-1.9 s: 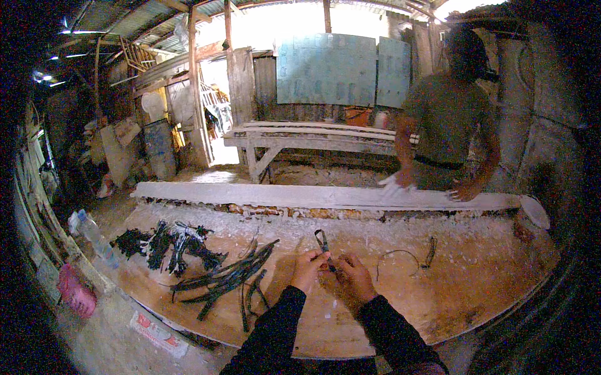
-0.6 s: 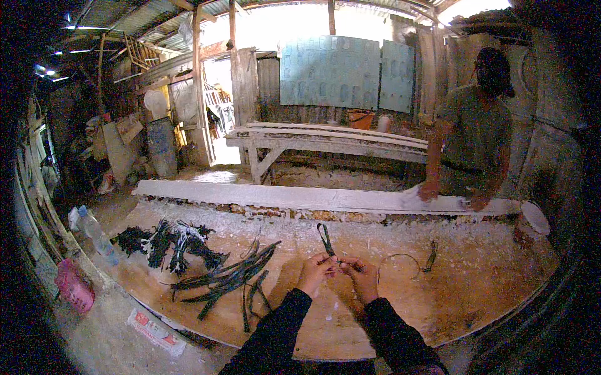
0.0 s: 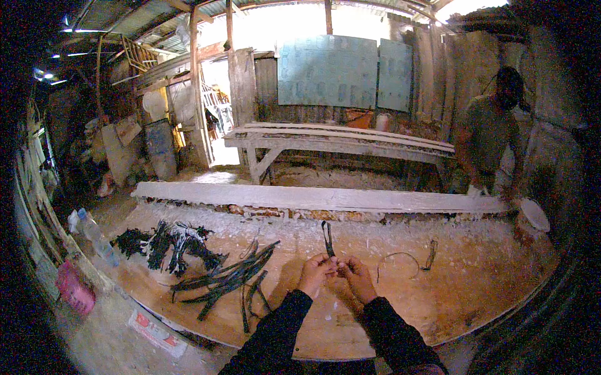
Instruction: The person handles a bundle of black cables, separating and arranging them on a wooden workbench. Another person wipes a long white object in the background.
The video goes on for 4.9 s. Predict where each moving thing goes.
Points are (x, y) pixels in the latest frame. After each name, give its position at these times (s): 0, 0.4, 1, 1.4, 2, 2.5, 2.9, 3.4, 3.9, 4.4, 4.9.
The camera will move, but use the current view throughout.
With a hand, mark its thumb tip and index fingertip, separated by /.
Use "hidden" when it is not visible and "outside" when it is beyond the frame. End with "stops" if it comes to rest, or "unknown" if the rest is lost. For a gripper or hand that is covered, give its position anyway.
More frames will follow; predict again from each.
black cable loop: (329, 243) (340, 245) (342, 259) (341, 256) (345, 255) (343, 251) (347, 250) (349, 251) (345, 255) (338, 267) (350, 268)
right hand: (341, 264)/(338, 266) (342, 266)/(338, 273) (342, 265)/(340, 268) (345, 264)/(343, 261) (345, 265)/(344, 264) (345, 262)/(348, 261) (350, 260)/(353, 258) (346, 264)/(344, 264) (346, 264)/(349, 261) (341, 269)/(340, 268) (347, 269)/(350, 266)

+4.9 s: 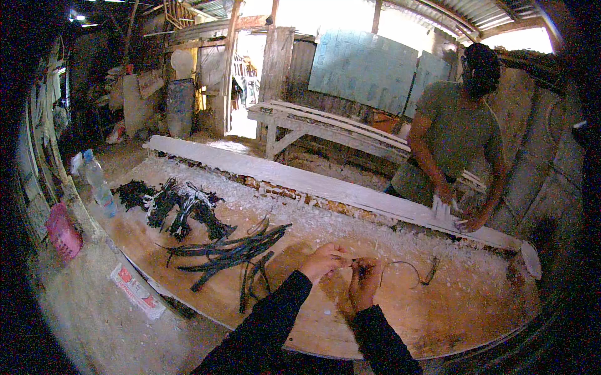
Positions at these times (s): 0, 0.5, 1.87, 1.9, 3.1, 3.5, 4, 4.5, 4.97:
black cable loop: (358, 266) (360, 266) (356, 262) (356, 262) (354, 258) (345, 259) (344, 260) (355, 253) (354, 251)
right hand: (355, 266)/(360, 264) (355, 262)/(366, 263) (354, 264)/(359, 262) (354, 263)/(359, 262) (352, 265)/(348, 264) (346, 266)/(347, 258) (345, 270)/(344, 262) (356, 264)/(356, 263) (350, 263)/(350, 261)

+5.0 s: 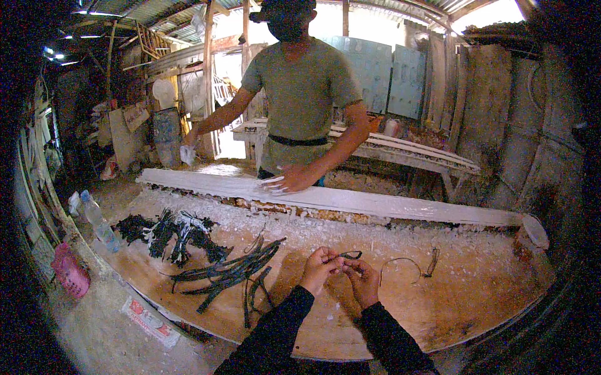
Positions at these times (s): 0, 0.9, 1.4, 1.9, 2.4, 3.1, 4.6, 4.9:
black cable loop: (347, 255) (353, 256) (354, 257) (356, 257) (357, 256) (350, 258) (349, 278) (353, 279)

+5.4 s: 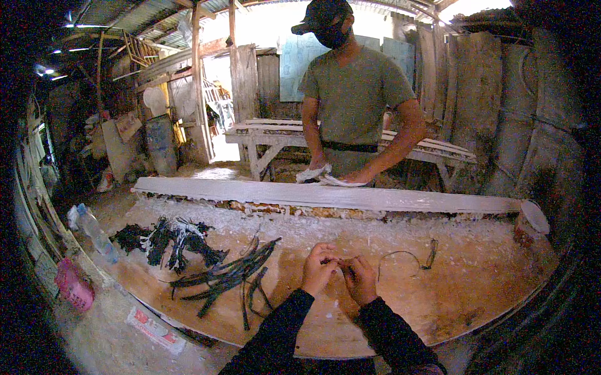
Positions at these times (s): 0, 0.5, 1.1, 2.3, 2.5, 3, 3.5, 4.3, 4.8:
black cable loop: (347, 270) (340, 265) (345, 269) (341, 278) (349, 282) (354, 280) (352, 280) (348, 279) (344, 280)

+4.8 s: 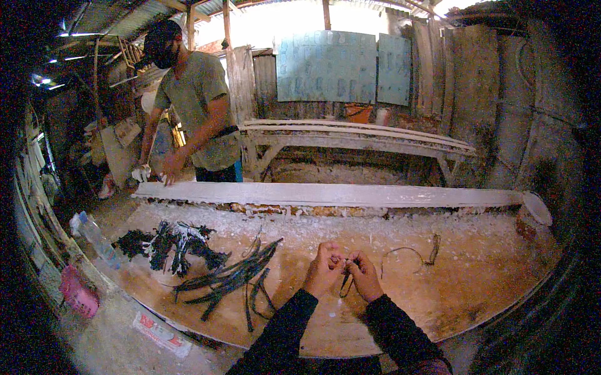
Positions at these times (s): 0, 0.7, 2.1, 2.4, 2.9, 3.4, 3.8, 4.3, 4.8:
left hand: (342, 261)/(334, 246) (341, 261)/(341, 257) (342, 262)/(342, 257) (343, 261)/(343, 256) (341, 262)/(342, 258) (340, 262)/(341, 259) (337, 264)/(339, 262) (336, 260)/(337, 257) (335, 256)/(334, 254)

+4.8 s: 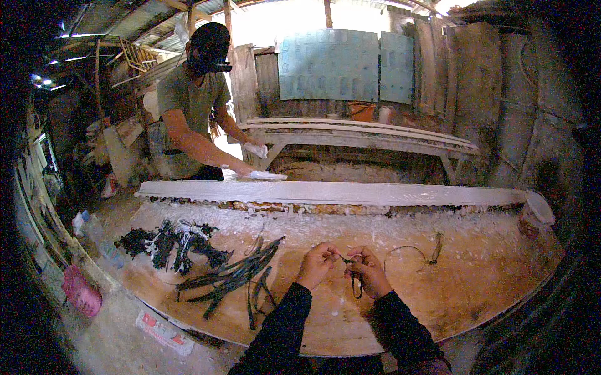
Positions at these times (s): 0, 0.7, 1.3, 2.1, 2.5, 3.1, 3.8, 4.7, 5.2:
black cable loop: (356, 278) (352, 271) (348, 263) (357, 260) (352, 255) (330, 259) (342, 258) (325, 256) (336, 260)
left hand: (338, 255)/(337, 252) (342, 259)/(343, 254) (336, 251)/(340, 254) (344, 255)/(345, 247) (342, 260)/(342, 248) (314, 251)/(311, 246) (332, 255)/(328, 257) (310, 246)/(308, 246) (326, 256)/(325, 253)
right hand: (351, 264)/(349, 255) (345, 260)/(344, 257) (344, 263)/(343, 262) (354, 254)/(351, 256) (364, 251)/(363, 248) (357, 261)/(350, 252) (354, 258)/(357, 251) (346, 268)/(344, 267) (349, 269)/(350, 264)

